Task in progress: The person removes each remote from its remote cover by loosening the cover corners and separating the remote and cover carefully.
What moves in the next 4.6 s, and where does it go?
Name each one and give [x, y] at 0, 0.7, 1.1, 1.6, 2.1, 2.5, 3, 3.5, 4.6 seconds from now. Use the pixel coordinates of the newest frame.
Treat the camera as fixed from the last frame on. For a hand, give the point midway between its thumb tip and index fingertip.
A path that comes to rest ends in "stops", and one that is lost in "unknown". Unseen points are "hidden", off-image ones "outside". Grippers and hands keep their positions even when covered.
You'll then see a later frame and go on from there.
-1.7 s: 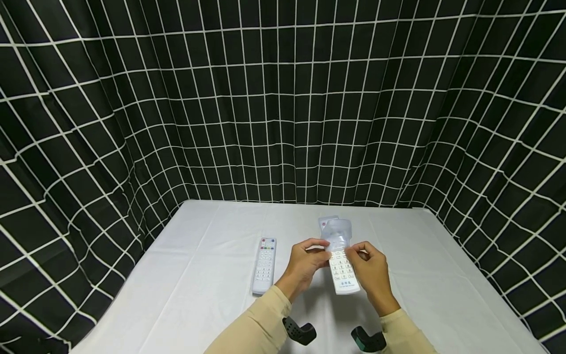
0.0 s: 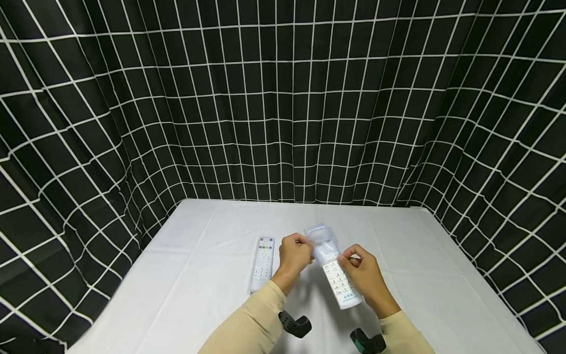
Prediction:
translucent silicone remote cover: [322, 242] [319, 243] [317, 240] [314, 239] [312, 239] [310, 238] [309, 238] [307, 236] [301, 232]
left hand: [316, 246] [313, 242] [310, 239] [308, 237] [306, 238] [305, 237] [303, 236] [303, 235] [296, 232]
right hand: [345, 259] [344, 263] [343, 264] [344, 266] [346, 270] [346, 272] [346, 273] [348, 273] [356, 271]

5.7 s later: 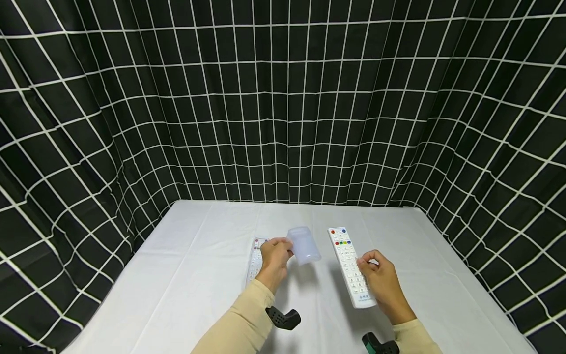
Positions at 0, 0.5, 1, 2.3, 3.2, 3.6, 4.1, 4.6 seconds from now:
white remote control: [350, 265] [356, 265] [361, 268] [362, 281] stops
translucent silicone remote cover: [303, 245] [306, 248] [308, 249] [308, 253] [312, 259] [315, 263] [319, 272] [320, 283]
left hand: [298, 243] [300, 244] [302, 246] [303, 249] [307, 254] [309, 259] [314, 267] [316, 274]
right hand: [364, 262] [370, 261] [376, 265] [377, 275] [379, 278] stops

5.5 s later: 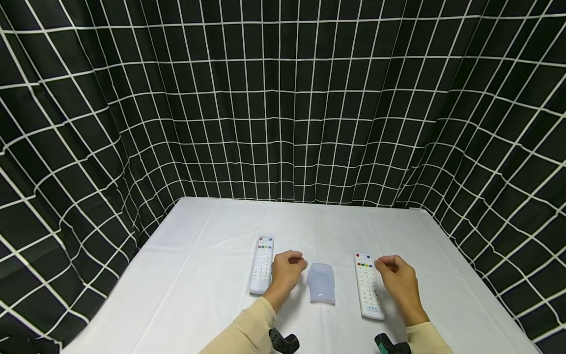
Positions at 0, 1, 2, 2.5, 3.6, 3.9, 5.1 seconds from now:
left hand: [311, 260] [285, 250] [257, 255] [250, 260] [245, 268] [247, 271] [255, 280]
right hand: [384, 261] [361, 250] [335, 247] [321, 250] [294, 262] [293, 265] [280, 281]

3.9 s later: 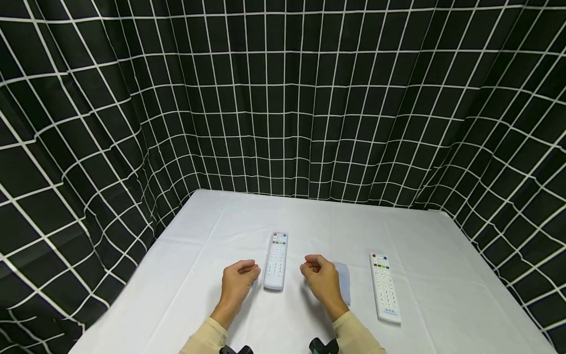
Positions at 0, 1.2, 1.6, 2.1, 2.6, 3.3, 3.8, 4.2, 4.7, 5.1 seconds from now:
left hand: [263, 267] [271, 277] [272, 280] [272, 282] [272, 280] [271, 268] [273, 264] [275, 262] [275, 257] [276, 254]
right hand: [309, 263] [296, 279] [290, 284] [289, 285] [288, 281] [285, 271] [287, 265] [288, 261] stops

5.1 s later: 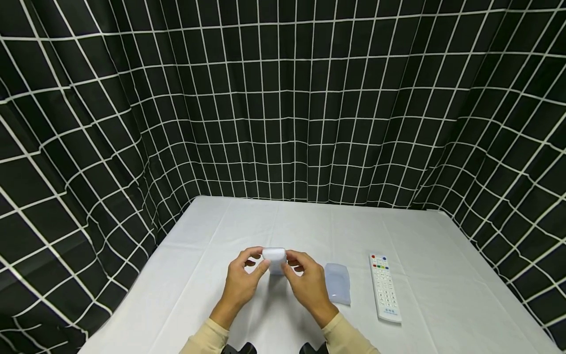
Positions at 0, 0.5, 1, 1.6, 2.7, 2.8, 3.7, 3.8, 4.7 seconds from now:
white remote in translucent cover: [275, 261] [276, 264] [276, 263] [275, 262] [277, 266] [277, 266] [275, 277] [275, 278] [275, 287]
left hand: [274, 256] [274, 253] [277, 262] [275, 262] [275, 262] [275, 262] [275, 267] [275, 267] [275, 277]
right hand: [288, 258] [287, 259] [287, 257] [288, 261] [288, 260] [289, 260] [289, 267] [289, 268] [290, 277]

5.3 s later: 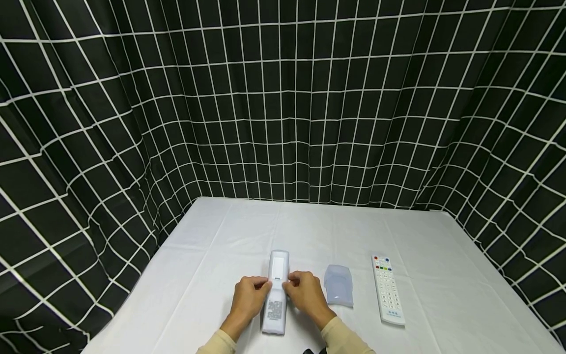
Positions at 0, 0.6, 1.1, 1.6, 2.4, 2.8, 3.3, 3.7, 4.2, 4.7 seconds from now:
left hand: [276, 283] [277, 290] [276, 291] [276, 289] [275, 282] [277, 279] [278, 268] [276, 263] [273, 254] [273, 249]
right hand: [291, 282] [291, 288] [291, 288] [292, 284] [291, 279] [292, 276] [291, 268] [289, 263] [289, 257] [289, 256]

